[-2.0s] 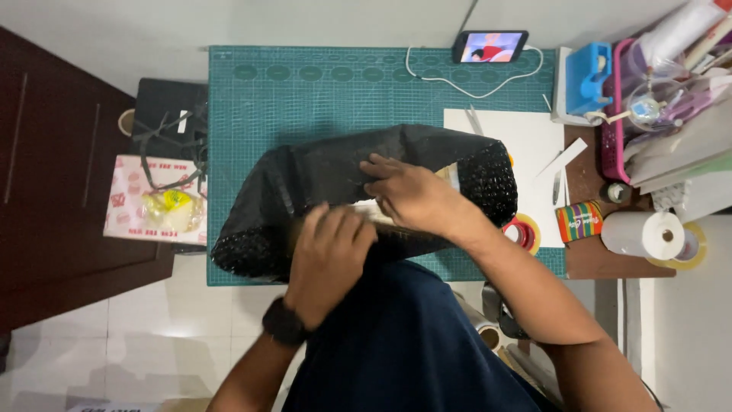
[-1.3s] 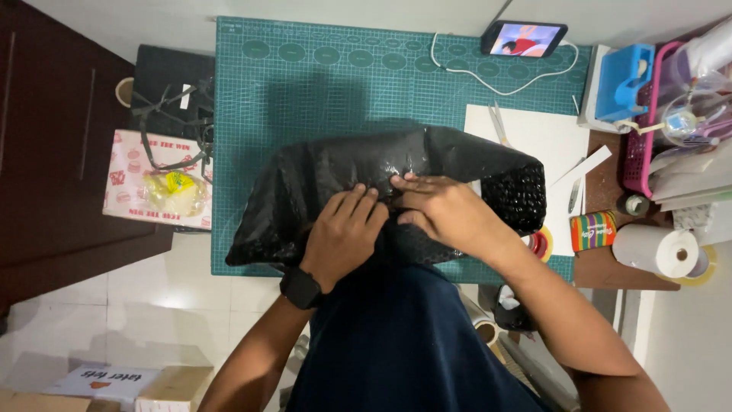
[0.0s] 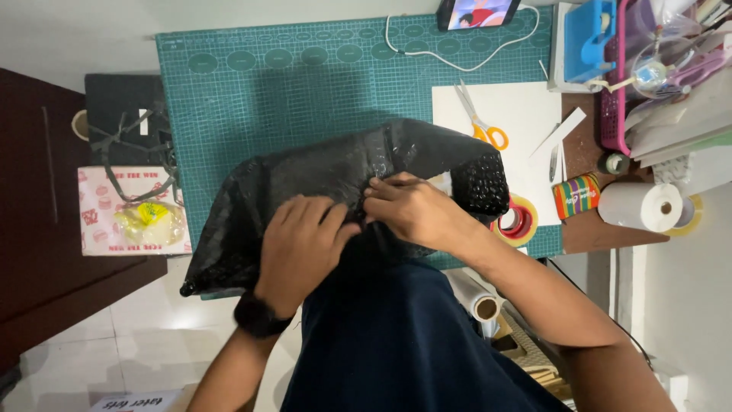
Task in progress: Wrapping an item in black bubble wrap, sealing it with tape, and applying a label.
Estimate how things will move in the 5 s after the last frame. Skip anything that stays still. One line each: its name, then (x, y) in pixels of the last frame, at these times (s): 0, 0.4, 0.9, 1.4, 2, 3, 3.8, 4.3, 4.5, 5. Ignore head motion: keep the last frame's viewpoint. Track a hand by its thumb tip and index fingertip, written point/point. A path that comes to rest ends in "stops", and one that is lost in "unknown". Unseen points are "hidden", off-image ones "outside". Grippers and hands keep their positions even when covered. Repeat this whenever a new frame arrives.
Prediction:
black bubble-wrapped package: (349, 200) (340, 199) (340, 197) (341, 196) (344, 202) (322, 234) (342, 217) (347, 226) (345, 211) (344, 216)
red tape dispenser with clear tape roll: (514, 220) (514, 220) (514, 220) (514, 220) (511, 211) (333, 184) (373, 291) (386, 296) stops
left hand: (360, 227)/(342, 211) (350, 201)/(334, 206) (355, 201)/(349, 190) (355, 198)/(347, 193) (358, 201)/(352, 190) (330, 212)/(326, 225) (349, 217)/(340, 201) (348, 202)/(402, 238) (350, 198)/(398, 222) (352, 230)/(382, 212)
right hand: (363, 208)/(359, 213) (360, 199)/(364, 202) (361, 195)/(365, 197) (420, 216)/(421, 211) (496, 217)/(516, 211) (296, 160)/(331, 150) (361, 330)/(386, 276) (368, 336)/(390, 278) stops

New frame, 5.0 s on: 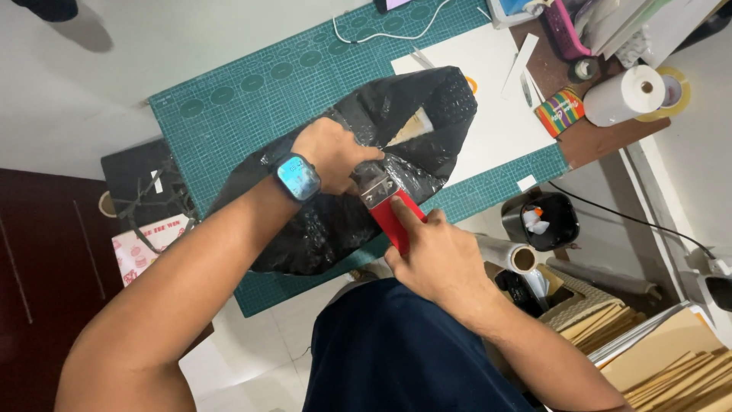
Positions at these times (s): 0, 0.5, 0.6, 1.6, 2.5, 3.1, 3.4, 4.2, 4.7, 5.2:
black bubble-wrapped package: (343, 171) (343, 170) (342, 165) (331, 162) (339, 165) (320, 160) (311, 169) (308, 163) (305, 155) (308, 161)
red tape dispenser with clear tape roll: (395, 211) (398, 216) (399, 212) (468, 201) (491, 144) stops
left hand: (353, 180)/(377, 158) (346, 181)/(374, 157) (346, 178)/(374, 154) (399, 223)/(408, 182) (364, 127)/(337, 93) (392, 124)/(374, 99) (389, 131)/(377, 104) (342, 112)/(340, 100) (356, 121)/(339, 107) (363, 142)/(340, 113)
right hand: (393, 251)/(395, 201) (398, 256)/(398, 203) (399, 252)/(399, 203) (465, 211)/(469, 196) (407, 94)/(424, 79) (397, 93)/(391, 55) (401, 103)/(393, 82) (372, 145)/(352, 121) (374, 145)/(357, 121) (361, 127)/(343, 111)

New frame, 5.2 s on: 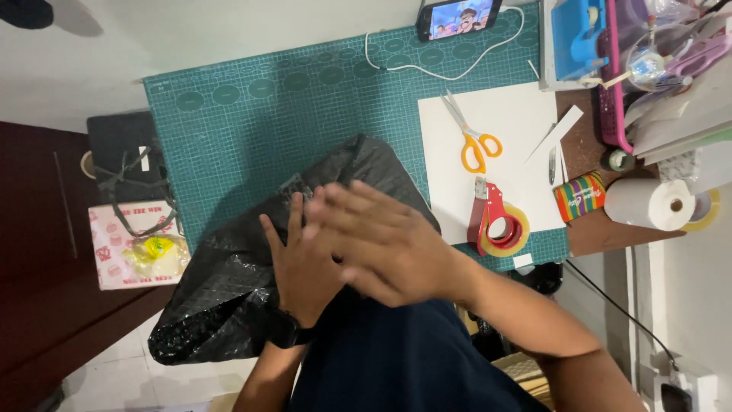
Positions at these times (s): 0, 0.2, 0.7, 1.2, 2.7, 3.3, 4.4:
black bubble-wrapped package: (295, 252) (297, 255) (282, 295) (235, 343) (226, 331) (278, 332) (337, 313)
red tape dispenser with clear tape roll: (495, 223) (495, 223) (499, 215) (358, 193) (375, 279) (412, 309) (466, 336)
left hand: (359, 237)/(340, 203) (362, 237)/(342, 201) (359, 239)/(337, 209) (353, 243)/(328, 222) (351, 246)/(328, 228) (349, 250)/(333, 223) (422, 294)/(448, 267)
right hand: (358, 239)/(344, 211) (460, 144)/(461, 137) (484, 229)/(507, 206) (360, 213)/(347, 153) (343, 287)/(361, 258) (406, 345)/(414, 295) (445, 334)/(444, 312)

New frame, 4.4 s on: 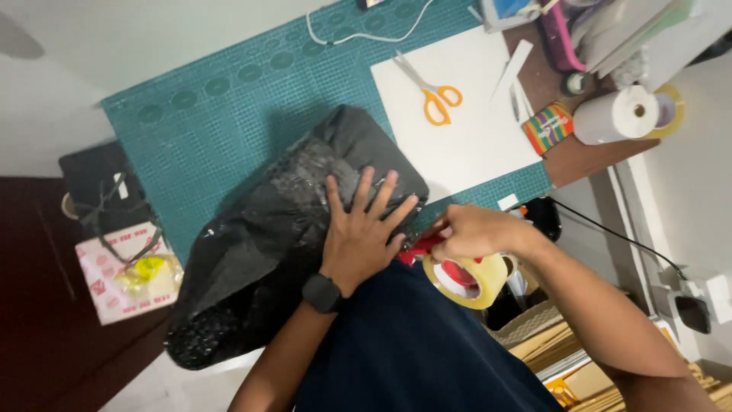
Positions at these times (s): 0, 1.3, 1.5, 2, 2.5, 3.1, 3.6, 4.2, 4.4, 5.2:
black bubble-wrapped package: (297, 232) (300, 220) (300, 220) (300, 220) (300, 220) (300, 220) (300, 220) (300, 220) (308, 211) (281, 215)
red tape dispenser with clear tape roll: (452, 263) (420, 248) (448, 258) (428, 242) (431, 240) (448, 261) (417, 225) (438, 238) (438, 235) (465, 236)
left hand: (401, 231)/(417, 195) (330, 168)/(345, 165) (281, 71)/(284, 86) (322, 83)/(299, 64) (391, 153)/(379, 128) (423, 221)/(415, 209) (371, 152)/(382, 158) (353, 88)/(326, 65) (373, 108)/(350, 115) (380, 238)/(397, 214)
right hand: (429, 262)/(428, 247) (426, 287)/(424, 237) (451, 296)/(451, 243) (433, 273)/(428, 233) (435, 271)/(429, 236) (465, 292)/(452, 246) (425, 261)/(427, 212) (441, 264)/(437, 225) (447, 265)/(442, 227) (446, 245)/(446, 234)

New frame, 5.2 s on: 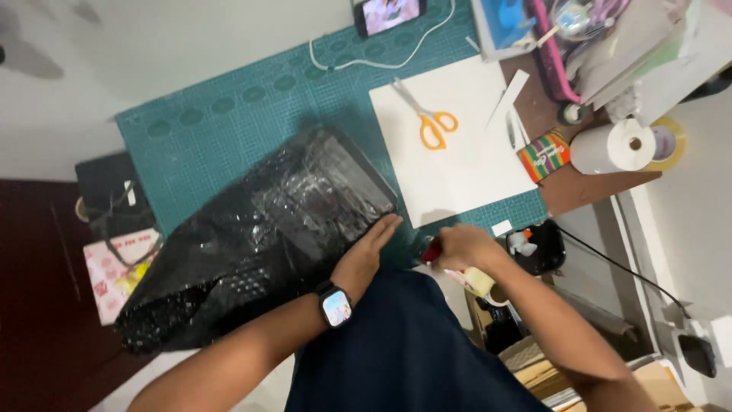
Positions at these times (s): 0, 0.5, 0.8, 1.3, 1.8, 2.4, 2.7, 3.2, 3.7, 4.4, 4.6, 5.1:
black bubble-wrapped package: (261, 240) (255, 246) (255, 246) (261, 248) (272, 259) (261, 236) (262, 225) (258, 206) (260, 202) (285, 212) (278, 213) (280, 203)
red tape dispenser with clear tape roll: (455, 263) (455, 236) (459, 189) stops
left hand: (365, 264)/(383, 240) (370, 302)/(374, 305) (277, 256)/(285, 236) (140, 255)/(191, 234) (275, 358)/(253, 316) (267, 290)/(260, 279) (257, 255)/(252, 254) (250, 244)/(242, 245) (237, 232)/(232, 233) (250, 197)/(222, 186) (275, 241)/(255, 224) (286, 245)/(257, 218)
right hand: (434, 272)/(436, 261) (443, 251)/(455, 222) (447, 213)/(449, 185) (386, 216)/(398, 187) (360, 341)/(330, 279) (325, 282)/(323, 270) (321, 259)/(327, 248) (302, 243)/(308, 236) (301, 224)/(309, 224) (309, 240)/(336, 220) (303, 242)/(332, 221) (416, 220)/(444, 196)

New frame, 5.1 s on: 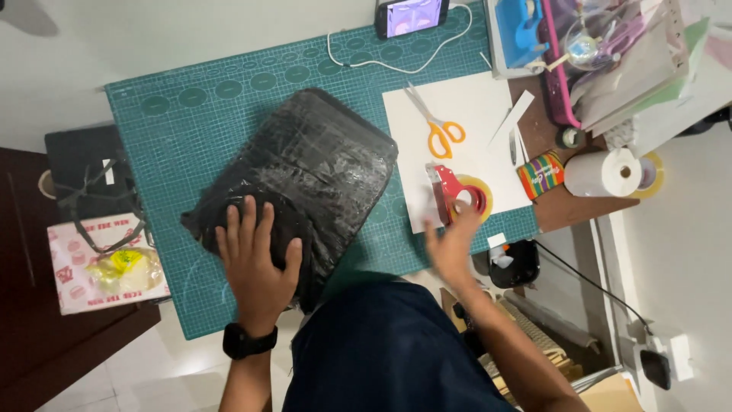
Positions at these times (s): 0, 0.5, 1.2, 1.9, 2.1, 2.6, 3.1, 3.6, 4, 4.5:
black bubble-wrapped package: (300, 195) (295, 199) (268, 226) (282, 214) (287, 213) (303, 200) (302, 195) (296, 196) stops
red tape dispenser with clear tape roll: (457, 197) (458, 203) (202, 182) (341, 268) (352, 270) (355, 267) (380, 280) (409, 294) (373, 335) (373, 282)
left hand: (299, 239)/(272, 207) (288, 247)/(271, 213) (283, 258)/(253, 230) (286, 251)/(259, 220) (293, 251)/(259, 221) (283, 153)/(250, 139) (275, 151)/(244, 126) (259, 217)/(240, 189) (316, 320)/(332, 303) (292, 217)/(296, 204)
right hand: (421, 222)/(451, 201) (482, 207)/(474, 194) (135, 181)/(164, 163) (338, 299)/(322, 244) (361, 317)/(354, 268) (371, 319)/(367, 282) (397, 322)/(385, 280) (433, 332)/(412, 297) (394, 371)/(373, 338) (386, 327)/(370, 286)

